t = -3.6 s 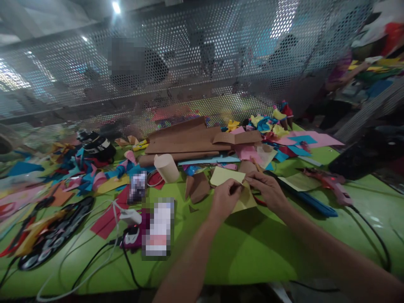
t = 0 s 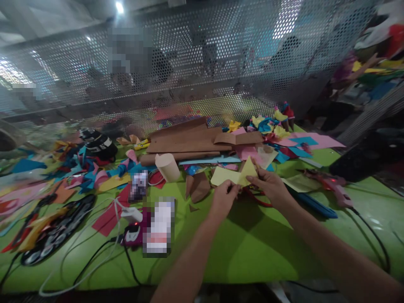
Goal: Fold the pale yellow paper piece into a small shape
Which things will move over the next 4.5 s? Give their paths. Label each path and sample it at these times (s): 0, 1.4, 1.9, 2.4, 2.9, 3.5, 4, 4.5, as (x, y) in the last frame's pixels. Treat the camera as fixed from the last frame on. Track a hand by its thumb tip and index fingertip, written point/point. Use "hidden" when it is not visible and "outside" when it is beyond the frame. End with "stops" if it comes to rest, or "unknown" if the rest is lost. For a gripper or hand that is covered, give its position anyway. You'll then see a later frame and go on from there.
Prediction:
pale yellow folded paper piece: (247, 174) (241, 179) (240, 181) (240, 181) (239, 181) (238, 181) (242, 181) (242, 184)
left hand: (239, 185)/(235, 194) (238, 180)/(238, 183) (240, 183)/(240, 183) (240, 182)/(238, 180) (239, 182)/(237, 180) (239, 185)/(237, 178) (237, 178)/(239, 175) (239, 186)/(235, 190)
right hand: (245, 177)/(249, 181) (243, 180)/(247, 190) (246, 177)/(253, 188) (248, 176)/(252, 187) (245, 179)/(249, 188) (243, 181)/(242, 180) (244, 181)/(245, 178) (243, 183)/(242, 183)

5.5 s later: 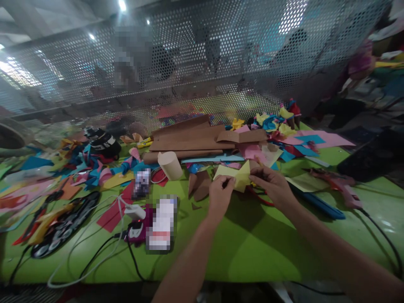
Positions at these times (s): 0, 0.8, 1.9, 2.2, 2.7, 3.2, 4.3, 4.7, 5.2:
pale yellow folded paper piece: (242, 178) (245, 181) (245, 181) (248, 179) (250, 177) (251, 176) (247, 179) (251, 182) (251, 185)
left hand: (233, 179)/(235, 182) (234, 181)/(235, 182) (235, 182)/(239, 179) (238, 185)/(243, 176) (238, 185)/(244, 176) (237, 189)/(245, 176) (234, 187)/(238, 177) (233, 186)/(240, 181) (233, 186)/(238, 183)
right hand: (249, 177)/(250, 176) (240, 187)/(242, 185) (239, 186)/(244, 190) (241, 185)/(246, 190) (244, 178)/(247, 183) (244, 178)/(251, 190) (252, 181)/(251, 169) (254, 178)/(250, 178) (248, 181)/(247, 179)

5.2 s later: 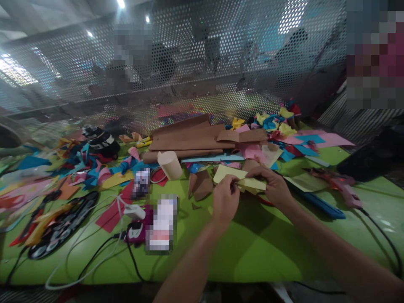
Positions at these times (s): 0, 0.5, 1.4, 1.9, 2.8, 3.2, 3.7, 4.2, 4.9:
left hand: (233, 186)/(239, 182) (234, 187)/(240, 180) (232, 187)/(240, 180) (233, 183)/(235, 176) (231, 190)/(243, 178) (232, 192)/(243, 180) (234, 190)/(239, 184) (233, 189)/(239, 181) (233, 187)/(243, 176)
right hand: (249, 180)/(248, 179) (245, 184)/(248, 179) (247, 181)/(243, 177) (254, 174)/(246, 171) (250, 184)/(248, 176) (250, 184)/(246, 178) (250, 184)/(246, 184) stops

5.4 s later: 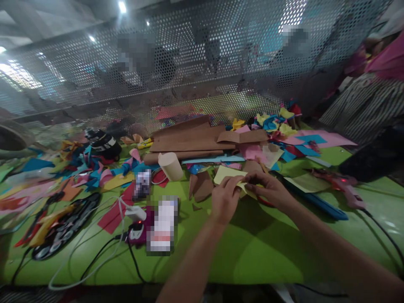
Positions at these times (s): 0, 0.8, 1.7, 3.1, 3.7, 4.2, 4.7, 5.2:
left hand: (234, 188)/(243, 177) (235, 183)/(235, 174) (235, 188)/(237, 184) (231, 184)/(233, 182) (238, 186)/(238, 184) (247, 189)/(243, 180) (243, 185)/(244, 181) (239, 182)/(242, 178)
right hand: (244, 186)/(244, 183) (247, 182)/(246, 180) (245, 184)/(242, 181) (259, 175)/(249, 172) (250, 179)/(250, 183) (250, 179)/(253, 182) stops

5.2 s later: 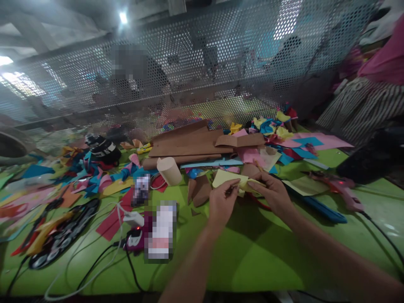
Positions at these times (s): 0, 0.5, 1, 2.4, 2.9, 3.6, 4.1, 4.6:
pale yellow folded paper piece: (244, 184) (246, 186) (246, 187) (244, 191) (243, 190) (246, 192) (246, 192) (240, 186)
left hand: (237, 187)/(240, 182) (238, 187)/(237, 186) (236, 186)/(236, 188) (234, 189)/(237, 190) (234, 188)/(235, 183) (236, 190)/(236, 182) (234, 189)/(235, 181) (235, 192)/(240, 183)
right hand: (247, 182)/(252, 187) (247, 183)/(250, 187) (247, 184)/(249, 186) (246, 185)/(248, 187) (246, 184)/(248, 182) (243, 188)/(243, 187) (243, 187)/(243, 186) (243, 189)/(246, 189)

